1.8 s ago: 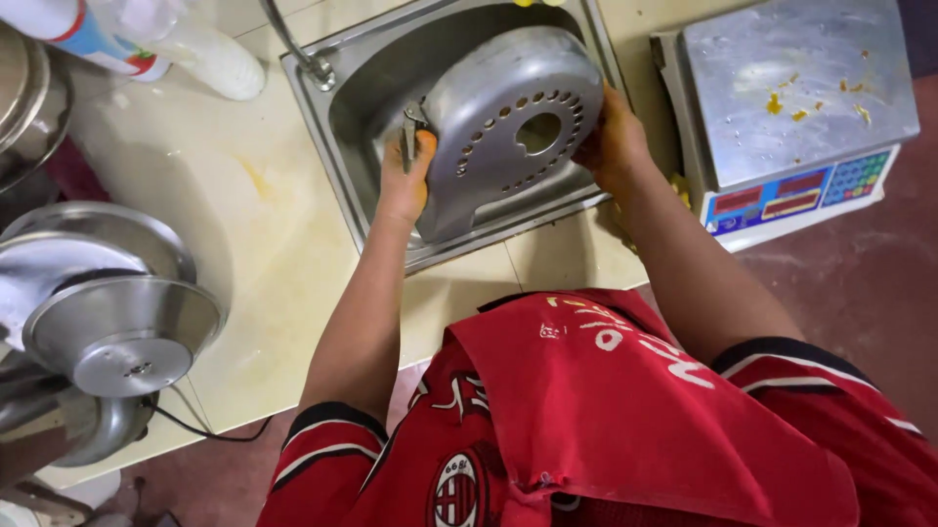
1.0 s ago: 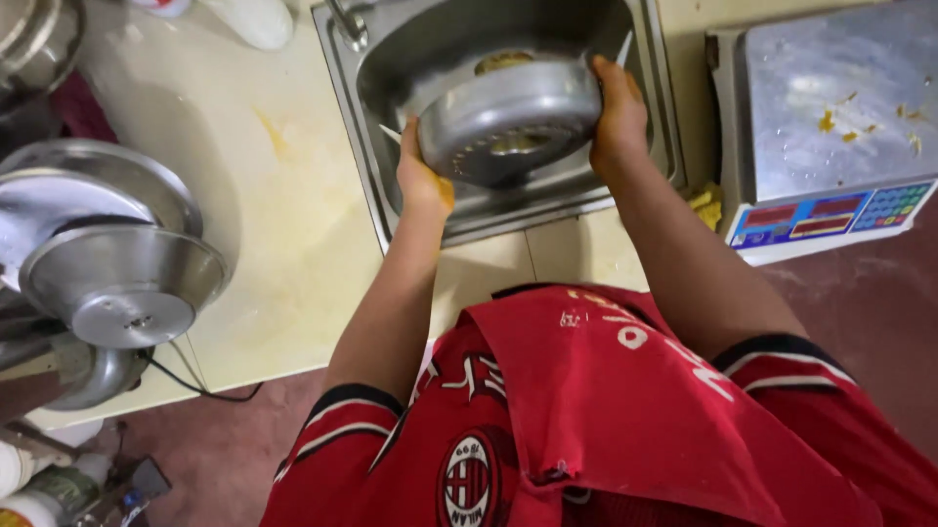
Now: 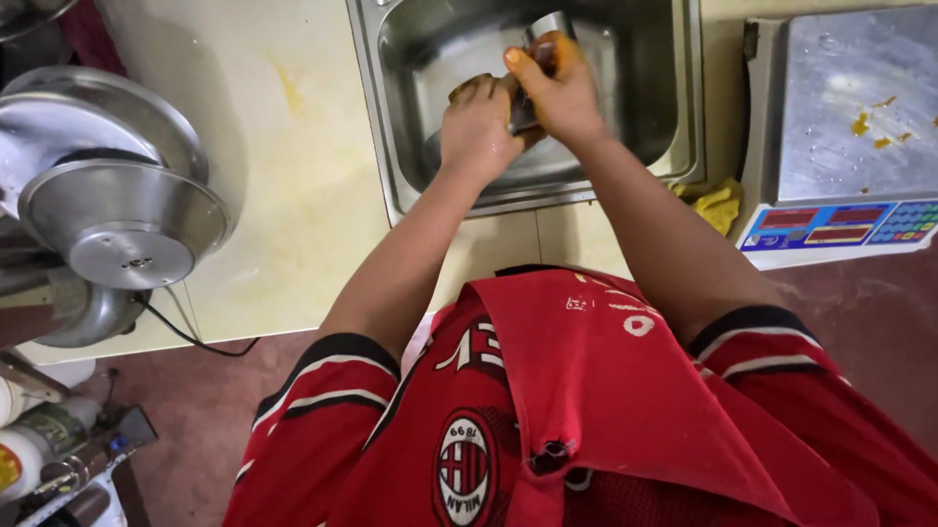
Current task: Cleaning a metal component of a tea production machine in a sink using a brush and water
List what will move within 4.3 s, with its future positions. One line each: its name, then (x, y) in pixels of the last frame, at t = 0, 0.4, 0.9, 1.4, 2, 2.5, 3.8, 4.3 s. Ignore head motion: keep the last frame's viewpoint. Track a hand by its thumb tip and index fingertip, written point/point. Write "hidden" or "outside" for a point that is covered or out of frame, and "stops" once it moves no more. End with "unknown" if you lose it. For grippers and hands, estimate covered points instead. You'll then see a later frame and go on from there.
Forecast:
round metal machine housing with spout and latch: (513, 100) (519, 110) (518, 114) (515, 115) (509, 117) (515, 111) (514, 118) (520, 119)
small pink scrubbing cloth: hidden hidden (548, 108) (525, 89) (523, 90) (567, 95) (541, 87) (543, 87)
translucent plastic bottle with yellow cap: hidden hidden hidden hidden hidden hidden (400, 101) (457, 145)
left hand: (542, 136)/(511, 92) (532, 142)/(524, 83) (541, 140)/(529, 77) (540, 130)/(523, 86) (542, 134)/(523, 95) (539, 132)/(524, 80) (404, 151)/(370, 70) (452, 186)/(435, 113)
right hand: (511, 58)/(532, 69) (570, 149)/(552, 133) (550, 115)/(555, 106) (538, 105)/(532, 90) (541, 93)/(532, 81) (579, 98)/(574, 92) (543, 107)/(543, 88) (545, 103)/(544, 88)

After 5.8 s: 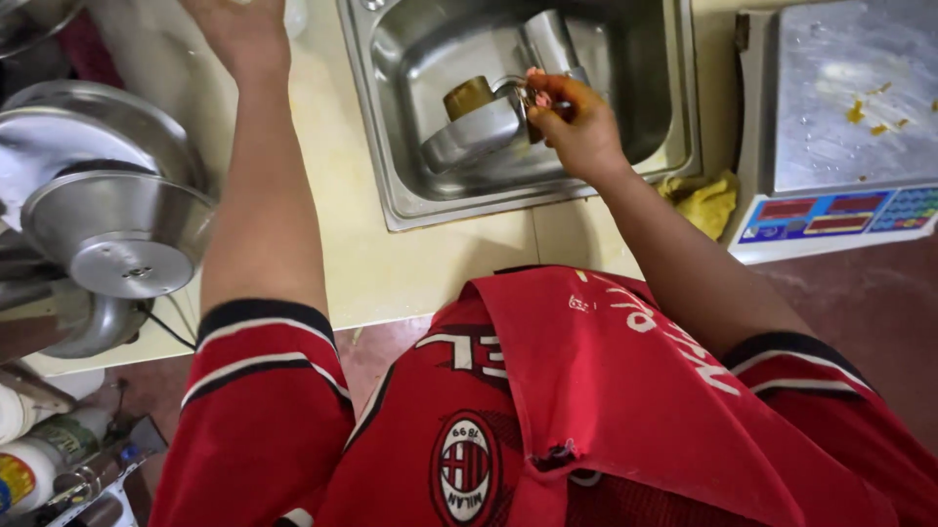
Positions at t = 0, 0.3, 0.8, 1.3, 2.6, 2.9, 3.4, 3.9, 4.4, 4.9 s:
round metal machine housing with spout and latch: (501, 117) (500, 117) (512, 113) (511, 112) (505, 117) (503, 121) (503, 117) (528, 108) (532, 108) (523, 109)
small pink scrubbing cloth: (538, 91) (540, 85) (556, 104) (558, 80) (523, 95) (517, 100) (521, 96) (541, 135) (539, 125) (535, 132)
translucent plastic bottle with yellow cap: (281, 12) (278, 36) (278, 36) (278, 36) (278, 36) (278, 36) hidden hidden hidden hidden
left hand: outside (477, 101)/(456, 50) (532, 125)/(536, 83) (519, 81)/(512, 92) (504, 68)/(501, 94) (500, 68)/(501, 98) (503, 67)/(503, 96) stops
right hand: (535, 111)/(530, 80) (535, 97)/(535, 81) (561, 117)/(554, 94) (569, 70)/(569, 61) (527, 109)/(524, 94) (521, 126)/(521, 117) (525, 115)/(527, 107) (544, 153)/(541, 135) (541, 131)/(536, 118) (535, 140)/(538, 140)

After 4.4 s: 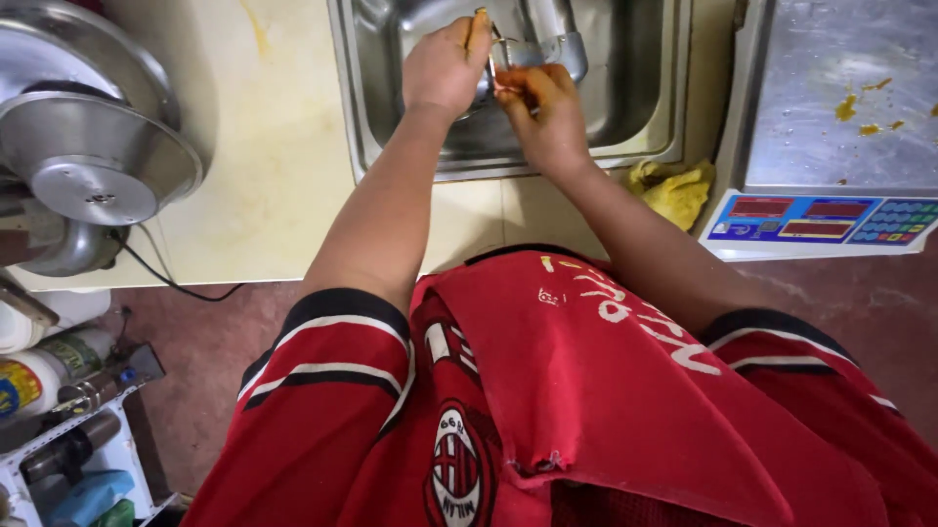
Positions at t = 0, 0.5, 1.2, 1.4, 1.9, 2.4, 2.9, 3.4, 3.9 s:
small pink scrubbing cloth: (503, 85) (503, 94) (503, 87) (502, 89) (508, 114) (512, 97) (493, 85) (493, 69) (495, 67)
right hand: (504, 92)/(500, 77) (502, 102)/(506, 103) (504, 83)/(507, 107) (501, 81)/(501, 102) (510, 102)/(515, 109) (516, 101)/(522, 100) (502, 102)/(497, 89) (495, 82)/(495, 74) (497, 81)/(495, 69)

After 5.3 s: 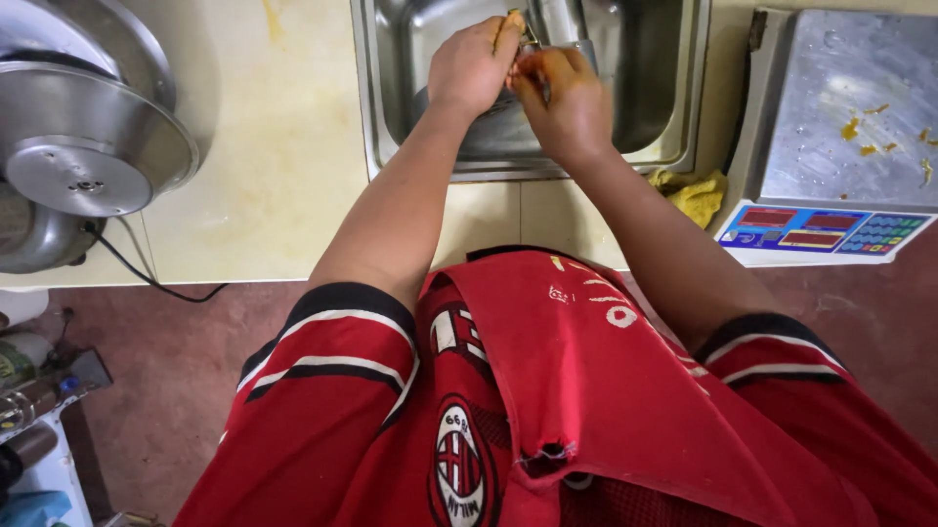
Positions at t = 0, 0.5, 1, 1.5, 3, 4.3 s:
small pink scrubbing cloth: (517, 69) (514, 89) (521, 95) (538, 57) (551, 117) (565, 62)
right hand: (521, 80)/(526, 68) (521, 86)/(527, 82) (531, 95)/(532, 97) (544, 46)/(547, 48) (561, 102)/(564, 99) (581, 59)/(581, 52)

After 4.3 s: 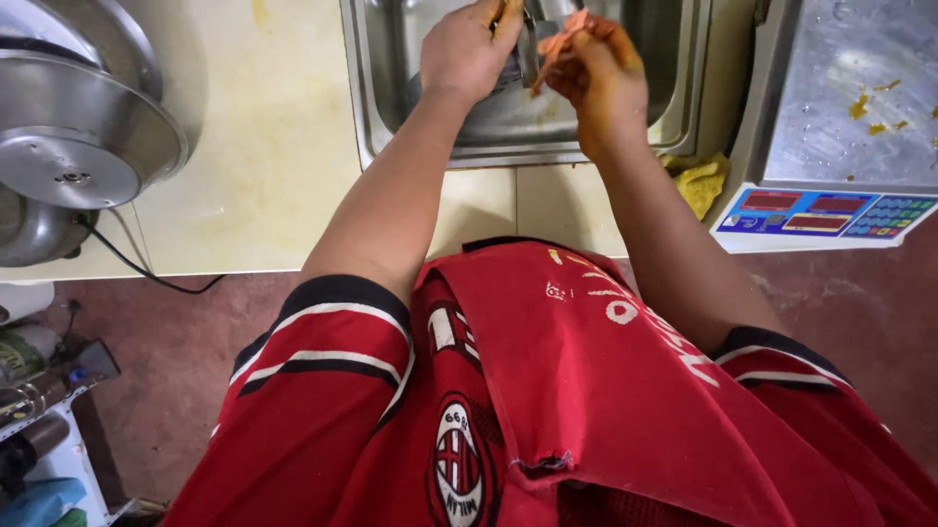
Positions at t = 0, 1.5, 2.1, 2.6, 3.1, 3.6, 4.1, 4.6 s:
small pink scrubbing cloth: (560, 42) (527, 40) (527, 72) (527, 69) (525, 58) outside outside outside
left hand: (514, 11)/(496, 41) (515, 6)/(503, 46) (515, 13)/(499, 38) (516, 6)/(505, 33) (504, 13)/outside (518, 34)/(503, 36) (520, 19)/(515, 20) (517, 23)/(517, 16)
right hand: (577, 39)/(576, 31) (533, 63)/(534, 31) (529, 86)/(531, 68) (532, 81)/(531, 65) (529, 62)/(526, 52) outside outside outside

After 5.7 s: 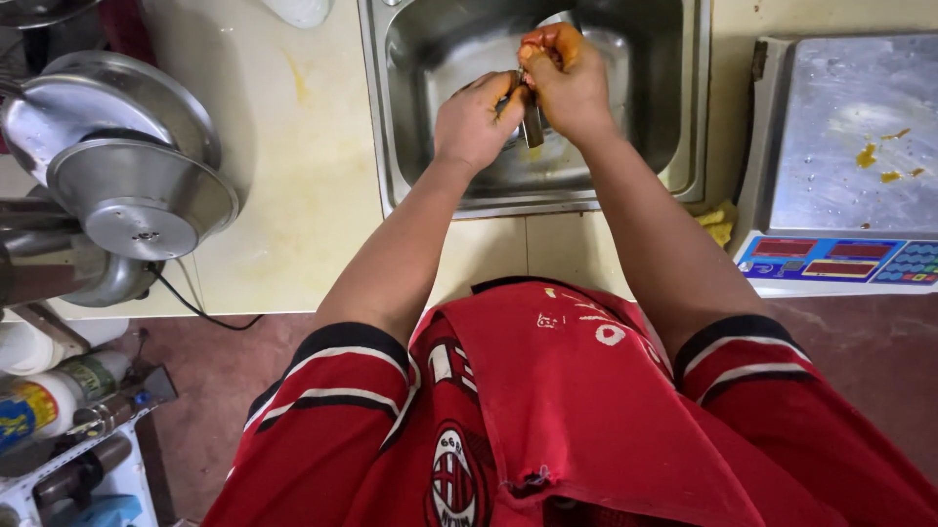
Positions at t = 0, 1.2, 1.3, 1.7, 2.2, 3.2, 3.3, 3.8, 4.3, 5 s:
small pink scrubbing cloth: (531, 59) (516, 54) (529, 47) (514, 56) (567, 122) (523, 97) (525, 95) (531, 88) (531, 101) (529, 70)
left hand: (519, 95)/(513, 103) (518, 98)/(518, 98) (521, 97)/(513, 104) (520, 97)/(521, 91) (509, 91)/(519, 106) (507, 86)/(506, 108) (507, 88)/(511, 104) (503, 84)/(500, 102) stops
right hand: (528, 50)/(529, 46) (521, 52)/(511, 51) (538, 32)/(530, 31) (523, 45)/(513, 45) (565, 99)/(566, 87) (528, 101)/(524, 88) (524, 95)/(525, 81) (546, 88)/(536, 84) (543, 102)/(534, 100) (531, 70)/(530, 67)

